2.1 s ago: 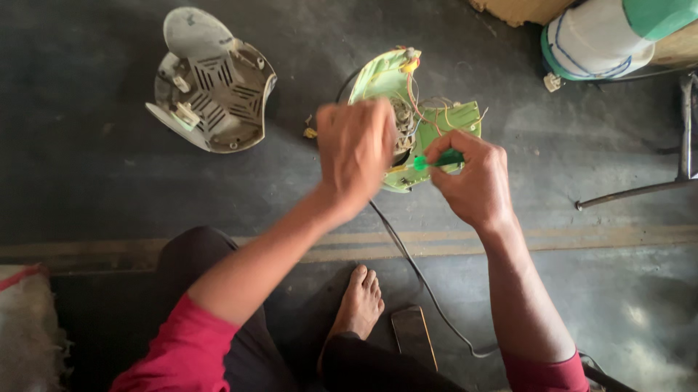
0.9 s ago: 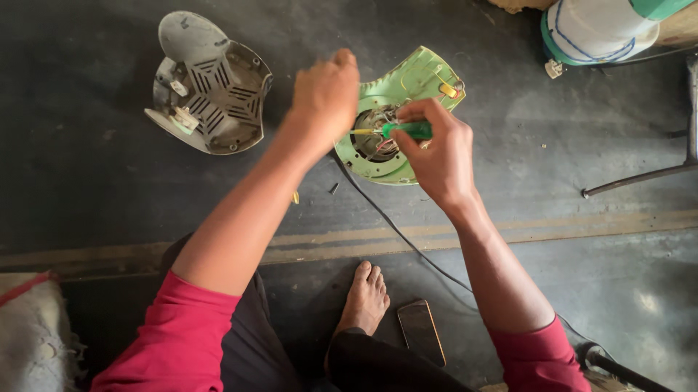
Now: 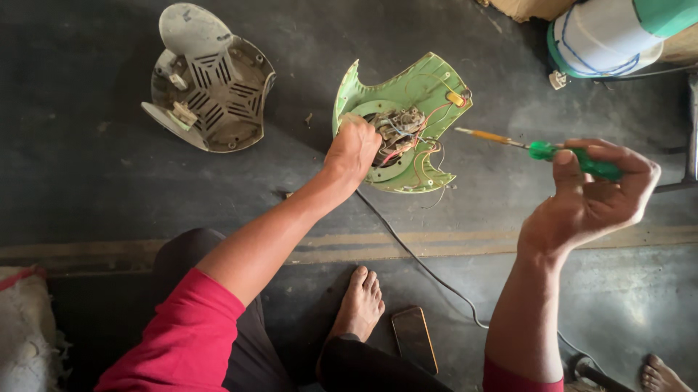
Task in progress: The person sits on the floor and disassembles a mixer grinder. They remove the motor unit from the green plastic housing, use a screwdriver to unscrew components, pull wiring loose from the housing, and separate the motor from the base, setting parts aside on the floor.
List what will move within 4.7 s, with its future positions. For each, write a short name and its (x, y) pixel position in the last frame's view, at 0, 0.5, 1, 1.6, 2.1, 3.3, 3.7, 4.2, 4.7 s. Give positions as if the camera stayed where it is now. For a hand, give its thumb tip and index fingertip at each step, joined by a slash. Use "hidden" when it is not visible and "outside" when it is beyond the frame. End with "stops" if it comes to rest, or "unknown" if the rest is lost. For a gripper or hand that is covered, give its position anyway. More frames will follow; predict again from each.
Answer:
green-handled screwdriver: (540, 150) (469, 139) (463, 138) (457, 126) (442, 131) (468, 126) stops
left hand: (354, 143)/(353, 152) (354, 141)/(348, 138) (327, 185)/(326, 180) (354, 136)/(333, 111) (342, 134)/(332, 107) (343, 136)/(332, 114) stops
right hand: (557, 150)/(591, 157) (477, 141)/(488, 132) (473, 137)/(483, 128) (487, 89)/(470, 101) (480, 70)/(483, 114) (475, 115)/(488, 103) (476, 112)/(499, 101) (476, 116)/(499, 100) (476, 121)/(506, 87)

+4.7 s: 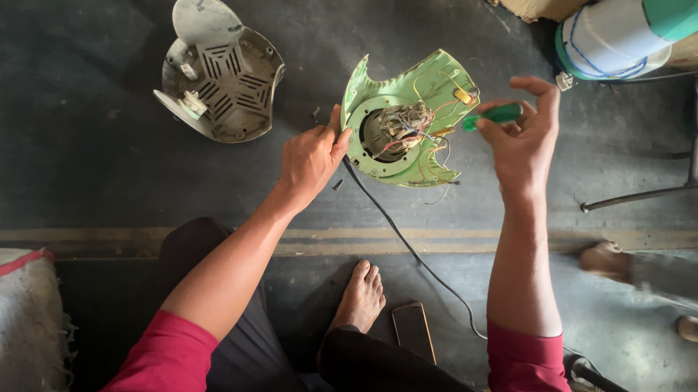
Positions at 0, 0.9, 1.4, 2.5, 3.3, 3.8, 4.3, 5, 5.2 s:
green-handled screwdriver: (472, 123) (574, 128) (471, 194) (504, 176) (466, 226) (443, 258) stops
left hand: (348, 131)/(339, 109) (348, 132)/(338, 109) (350, 131)/(340, 108) (345, 136)/(345, 161) (323, 139)/(329, 153) (330, 130)/(346, 142) (334, 128)/(353, 138) (337, 131)/(357, 135) (333, 125)/(349, 120)
right hand: (482, 119)/(513, 86) (536, 103)/(533, 99) (438, 145)/(439, 136) (468, 150)/(472, 136) (440, 229)/(444, 220) (454, 200)/(462, 191) (434, 142)/(437, 128) (421, 194)/(419, 193) (429, 196)/(426, 198)

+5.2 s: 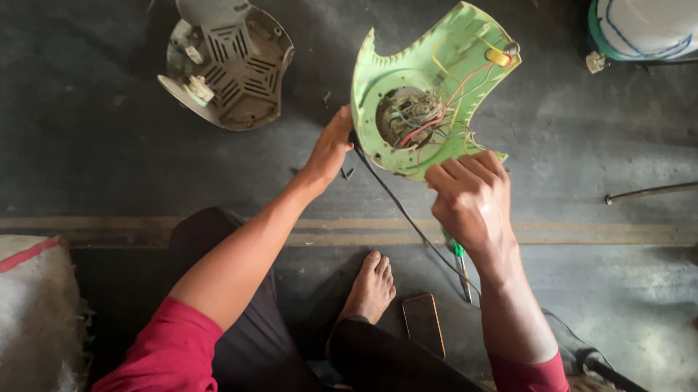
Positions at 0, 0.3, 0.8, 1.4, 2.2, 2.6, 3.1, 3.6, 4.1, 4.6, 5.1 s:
green plastic mixer housing: (432, 94) (445, 95) (469, 87) (463, 101) (471, 79) (513, 81) (469, 85) (463, 99) (451, 102) (454, 95) (451, 105)
dark bowl-shaped motor cover: hidden (374, 152) (394, 132) (388, 135) (396, 135) (400, 126) (394, 131) (392, 142) hidden hidden hidden
left hand: (344, 111)/(361, 104) (356, 118)/(374, 113) (366, 148)/(364, 122) (368, 150)/(365, 120) (378, 162)/(384, 94) (371, 163)/(387, 128) (366, 157)/(379, 122) (375, 167)/(381, 119) (359, 129)/(378, 128) (377, 148)/(378, 128) (370, 159)/(380, 125)
right hand: (443, 187)/(440, 189) (462, 183)/(459, 182) (495, 176)/(508, 168) (490, 180)/(496, 180) (496, 164)/(513, 155) (529, 152)/(550, 141) (503, 169)/(517, 164) (512, 179)/(501, 179) (498, 183)/(488, 186) (527, 154)/(540, 131) (536, 110)/(487, 102)

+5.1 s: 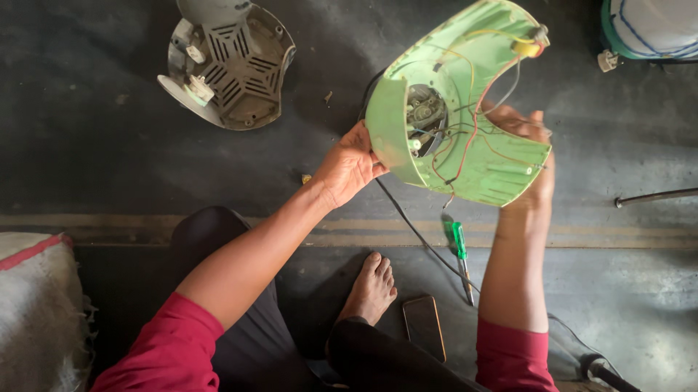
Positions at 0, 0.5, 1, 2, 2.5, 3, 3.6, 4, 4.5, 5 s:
green plastic mixer housing: (456, 105) (453, 109) (451, 113) (448, 122) (443, 122) (446, 125) (442, 118) (444, 118) (447, 121) (451, 113)
left hand: (373, 159)/(383, 124) (369, 126)/(385, 130) (375, 135)/(384, 129) (379, 138)/(382, 130) (370, 127)/(384, 129) (374, 129)/(381, 133) (364, 129)/(376, 133) (367, 128)/(373, 134) stops
right hand: (544, 110)/(493, 102) (526, 159)/(519, 146) (504, 98)/(514, 72) (569, 89)/(577, 87) (458, 126)/(481, 84) (628, 171)/(625, 156) (422, 157)/(439, 157) (481, 173)/(474, 158) (495, 183)/(491, 167) (478, 189)/(478, 157)

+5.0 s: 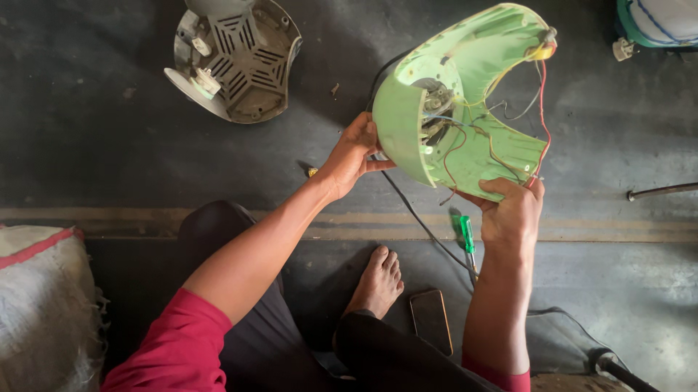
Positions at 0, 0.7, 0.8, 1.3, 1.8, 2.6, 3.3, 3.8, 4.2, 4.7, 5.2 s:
green plastic mixer housing: (460, 105) (468, 104) (469, 102) (481, 105) (471, 109) (461, 110) (452, 103) (510, 79) (540, 67) (510, 50) (458, 42)
left hand: (379, 119)/(389, 130) (388, 124)/(395, 105) (386, 125)/(393, 105) (384, 140)/(392, 117) (363, 133)/(392, 117) (354, 117)/(388, 113) (346, 110)/(380, 117) (392, 155)/(404, 117) (376, 163)/(402, 120) stops
right hand: (487, 182)/(487, 150) (498, 178)/(499, 145) (500, 179)/(503, 146) (503, 190)/(534, 147) (517, 183)/(516, 163) (637, 172)/(649, 147) (485, 199)/(485, 189) (534, 173)/(563, 161) (573, 120)/(597, 98) (554, 73)/(576, 39) (513, 57)/(518, 37)

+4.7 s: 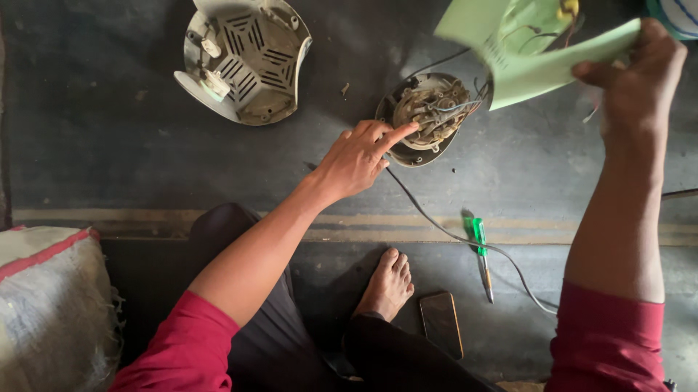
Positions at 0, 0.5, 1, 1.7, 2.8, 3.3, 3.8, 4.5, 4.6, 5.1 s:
green plastic mixer housing: (529, 46) (473, 37) (461, 25) (469, 31) stops
electric motor with wires: (432, 113) (432, 113) (432, 113) (425, 120) (486, 160) (530, 176) (521, 179) (507, 183) stops
dark bowl-shaped motor cover: (420, 122) (418, 124) (421, 125) (416, 126) (426, 109) (430, 111) (428, 113) (437, 118) (442, 118) (437, 141)
left hand: (384, 163)/(414, 122) (383, 164)/(412, 124) (385, 165)/(414, 126) (377, 134)/(387, 112) (405, 138)/(380, 93) (386, 143)/(383, 96) (381, 141)/(385, 111) (391, 148)/(387, 136) (394, 145)/(390, 134) (385, 134)/(381, 151)
right hand: (575, 69)/(600, 33) (531, 52)/(538, 31) (526, 33)/(526, 23) (420, 147)/(425, 92) (483, 182)/(529, 150) (523, 186)/(561, 181) (502, 187)/(541, 180) (483, 203)/(511, 188) (485, 201)/(511, 188) (482, 165)/(464, 141)

